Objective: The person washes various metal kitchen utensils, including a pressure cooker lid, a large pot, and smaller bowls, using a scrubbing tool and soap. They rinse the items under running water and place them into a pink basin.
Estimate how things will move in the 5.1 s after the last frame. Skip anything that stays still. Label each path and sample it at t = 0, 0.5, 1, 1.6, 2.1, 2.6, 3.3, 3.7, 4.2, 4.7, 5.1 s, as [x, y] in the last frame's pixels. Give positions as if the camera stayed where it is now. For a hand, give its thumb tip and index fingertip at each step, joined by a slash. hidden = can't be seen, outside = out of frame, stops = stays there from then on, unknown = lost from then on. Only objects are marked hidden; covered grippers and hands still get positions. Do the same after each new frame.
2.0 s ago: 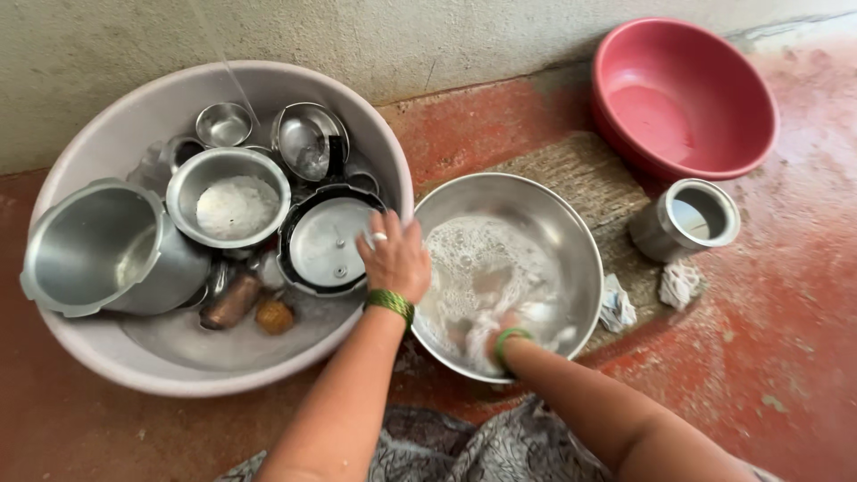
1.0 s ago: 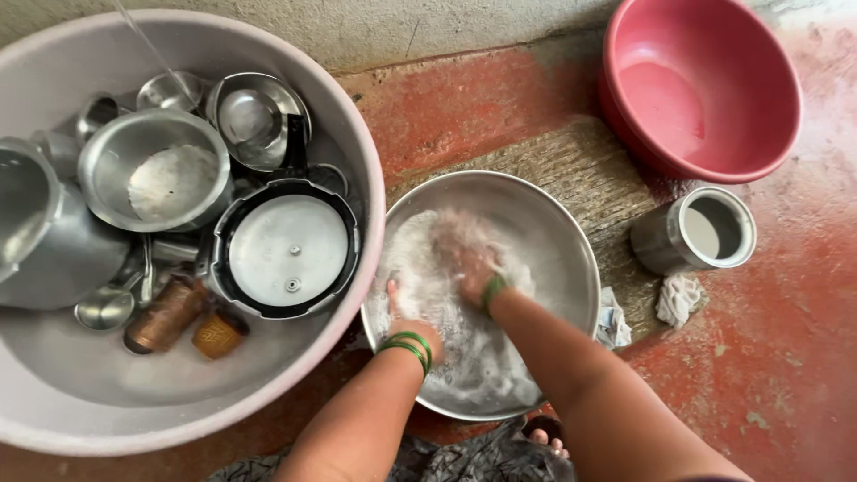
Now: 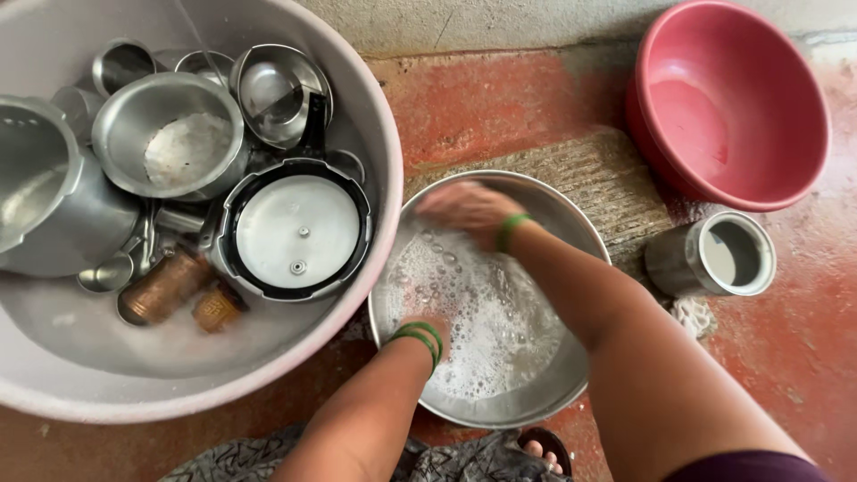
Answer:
wide steel basin: [489, 297] [494, 299] [507, 291] [569, 244] [288, 284] outside [592, 362] [552, 353] [548, 346] [562, 359] [562, 359]
copper cup: [163, 287] [163, 287] [163, 287] [163, 287] [163, 287] [163, 287] [163, 287] [163, 287] [163, 287] [186, 289] [202, 291]
left hand: [434, 348]/[430, 343] [447, 348]/[445, 339] [412, 310]/[399, 289] [451, 258]/[440, 222] [283, 252]/[270, 227] outside/[6, 409] [446, 358]/[447, 315] [445, 309]/[442, 296] [270, 264]/[265, 243] [236, 310]/[222, 283] [225, 314]/[218, 311]
right hand: [460, 225]/[432, 213] [559, 352]/[559, 311] [582, 347]/[621, 326] [562, 297]/[570, 272] [57, 415]/outside unknown

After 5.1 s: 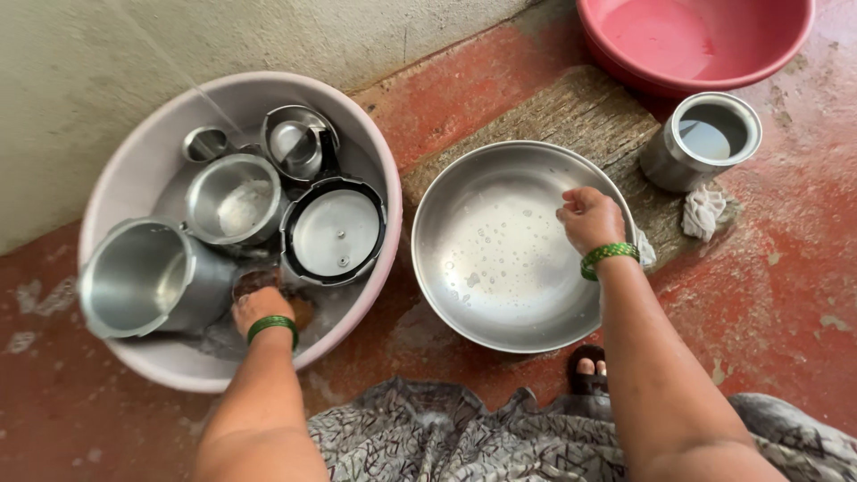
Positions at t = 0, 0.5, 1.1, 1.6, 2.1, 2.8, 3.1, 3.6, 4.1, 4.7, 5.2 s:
wide steel basin: [522, 246] [522, 246] [522, 246] [522, 246] [522, 246] [522, 246] [505, 238] [514, 242] [519, 239] [512, 239] [511, 242]
copper cup: [256, 283] [359, 253] [436, 240] [266, 339] [291, 294] [330, 221] stops
left hand: [271, 292]/[269, 292] [365, 238]/[358, 227] [418, 204]/[414, 210] [320, 312]/[316, 311] [403, 269]/[401, 275] [475, 263]/[464, 241] [517, 263]/[499, 237] [526, 234]/[513, 204] [525, 254]/[514, 216] [573, 264]/[568, 232] [558, 230]/[541, 195]
right hand: [558, 213]/[565, 199] [534, 218]/[536, 207] [512, 243]/[512, 235] [517, 248]/[516, 242] [472, 242]/[472, 232] [606, 265]/[620, 242] [585, 290]/[583, 280] [592, 289]/[588, 284] [597, 281]/[597, 265] [593, 275]/[585, 264] [591, 275]/[584, 271]

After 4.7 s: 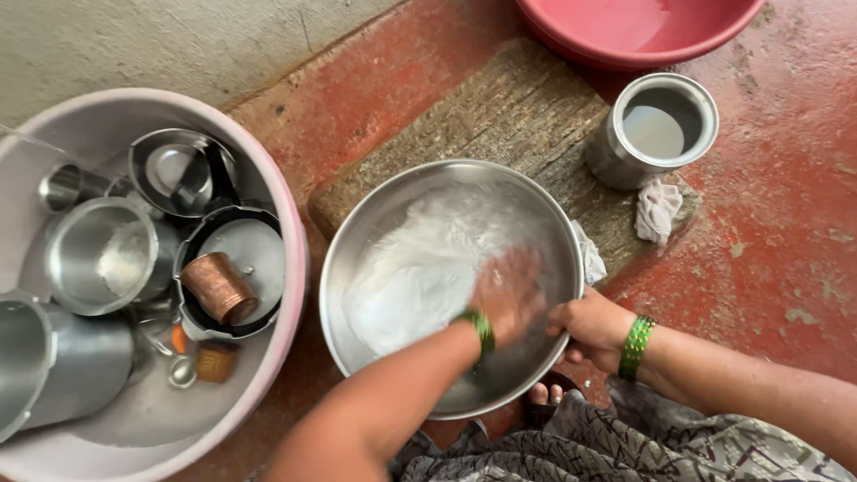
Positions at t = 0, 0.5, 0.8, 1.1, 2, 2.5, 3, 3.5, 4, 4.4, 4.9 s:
wide steel basin: [450, 288] [448, 292] [474, 293] [443, 329] [417, 298] [401, 352] [398, 304] [381, 301] [364, 344] [371, 342] [395, 343]
left hand: [531, 300]/[524, 258] [512, 254]/[490, 213] [408, 346]/[412, 302] [451, 238]/[437, 198] outside [368, 462]/[388, 445] [342, 203]/[359, 217] [281, 215]/[335, 262] [282, 267]/[343, 281] [257, 297]/[338, 307] [278, 305]/[333, 311]
right hand: [549, 325]/[543, 305] [547, 326]/[541, 314] [570, 315]/[563, 296] [557, 344]/[553, 345] [526, 198]/[511, 208] [504, 226]/[498, 225] [418, 216]/[412, 177] [416, 122]/[431, 123] [407, 200]/[381, 130] [447, 127]/[438, 105] [503, 163]/[495, 120]

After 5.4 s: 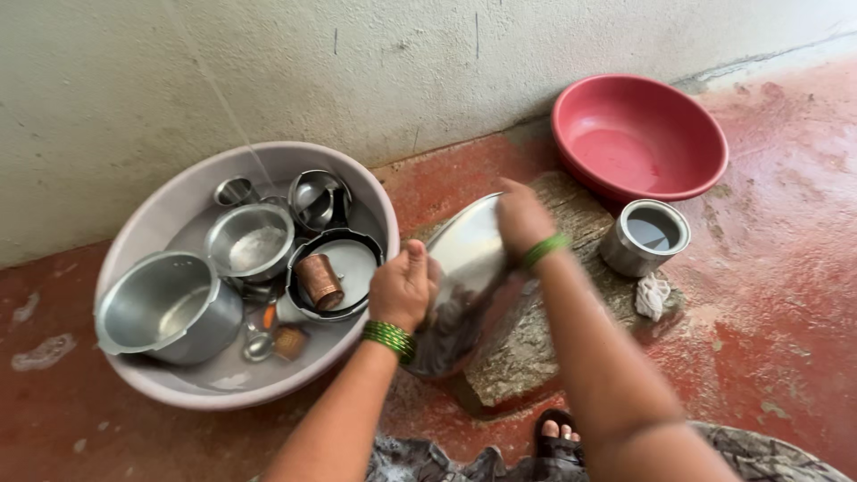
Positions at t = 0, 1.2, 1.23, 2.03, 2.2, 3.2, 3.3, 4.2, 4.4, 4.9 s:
wide steel basin: [469, 285] [446, 288] [446, 289] [414, 287] [434, 279] [483, 272] [483, 273] [449, 268] stops
copper cup: [319, 281] [319, 281] [319, 281] [319, 281] [319, 281] [319, 281] [319, 281] [260, 346] [280, 334] [353, 289]
left hand: [417, 242]/[432, 281] [389, 223]/[387, 251] [388, 225]/[386, 253] [345, 225]/[353, 245] [387, 207]/[390, 224] [437, 257]/[432, 258] [378, 231]/[374, 234] [315, 342]/[317, 344] [301, 343]/[307, 346] [378, 310]/[373, 305]
right hand: [500, 207]/[500, 210] [413, 255]/[410, 233] [426, 240]/[423, 224] [482, 244]/[469, 246] [502, 294]/[478, 296] [564, 274]/[579, 270] [567, 274]/[589, 260] [478, 269]/[477, 257] [465, 296]/[465, 284] [486, 270]/[483, 265]

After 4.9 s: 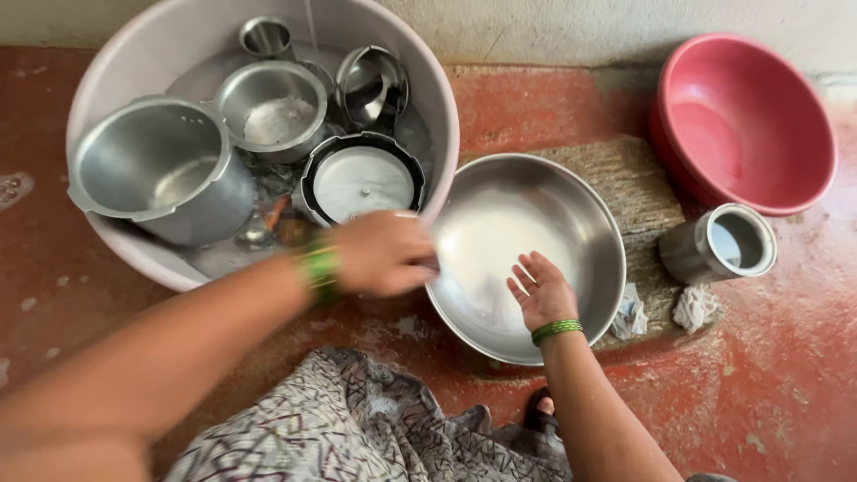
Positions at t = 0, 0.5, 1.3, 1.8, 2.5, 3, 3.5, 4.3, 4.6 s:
wide steel basin: [524, 257] [524, 257] [524, 257] [524, 257] [539, 282] [576, 264] [569, 255] [600, 212] [554, 252]
copper cup: [426, 264] [491, 242] [341, 234] [490, 168] [250, 248] [352, 187] [540, 75] [240, 239] [241, 243]
left hand: [424, 279]/[417, 270] [503, 189]/[492, 194] [339, 250]/[326, 249] [517, 221]/[503, 226] [294, 273]/[299, 271] [325, 246]/[329, 247] [592, 158]/[573, 154] [300, 253]/[299, 243] [289, 265]/[291, 263]
right hand: [537, 261]/[532, 253] [494, 237]/[474, 231] [478, 275]/[473, 268] [534, 217]/[523, 214] [588, 316]/[572, 313] [657, 178]/[644, 198] [633, 151]/[629, 155] [657, 162]/[659, 176] [509, 296]/[510, 298]

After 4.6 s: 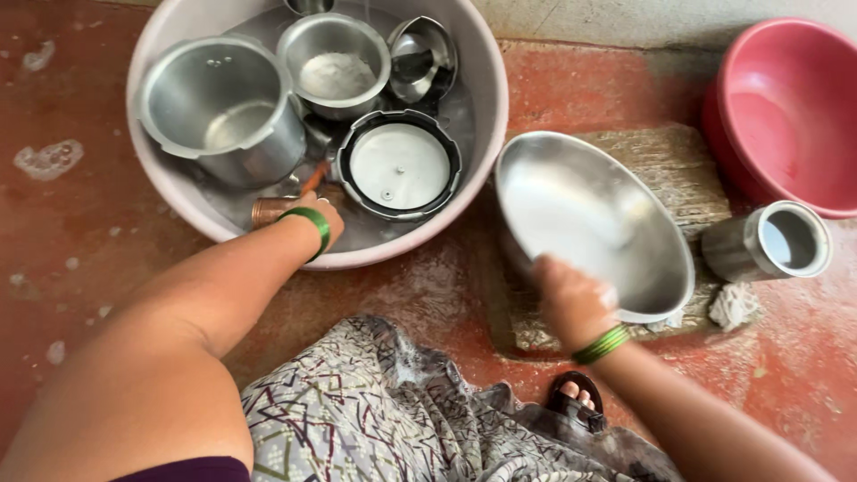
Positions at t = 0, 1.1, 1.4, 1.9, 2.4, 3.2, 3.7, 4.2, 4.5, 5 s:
wide steel basin: [593, 228] [579, 244] [579, 244] [579, 244] [567, 259] [555, 296] [554, 299] [547, 290] [548, 298] [556, 273]
copper cup: [274, 213] [262, 198] [318, 190] [427, 171] [407, 157] stops
left hand: [323, 235]/[325, 233] [336, 211]/[335, 206] [361, 214]/[363, 215] [516, 224]/[503, 213] [526, 275]/[521, 254] [577, 274]/[587, 244] [552, 322]/[564, 307] [558, 264]/[556, 239] [582, 304]/[594, 269] [588, 247]/[568, 243]
right hand: [545, 270]/[545, 272] [530, 249]/[524, 241] [522, 247]/[517, 243] [534, 259]/[539, 248] [674, 309]/[670, 310] [660, 351]/[661, 318] [654, 357]/[654, 325] [650, 357]/[647, 328] [661, 359]/[655, 317] [672, 336]/[669, 296]

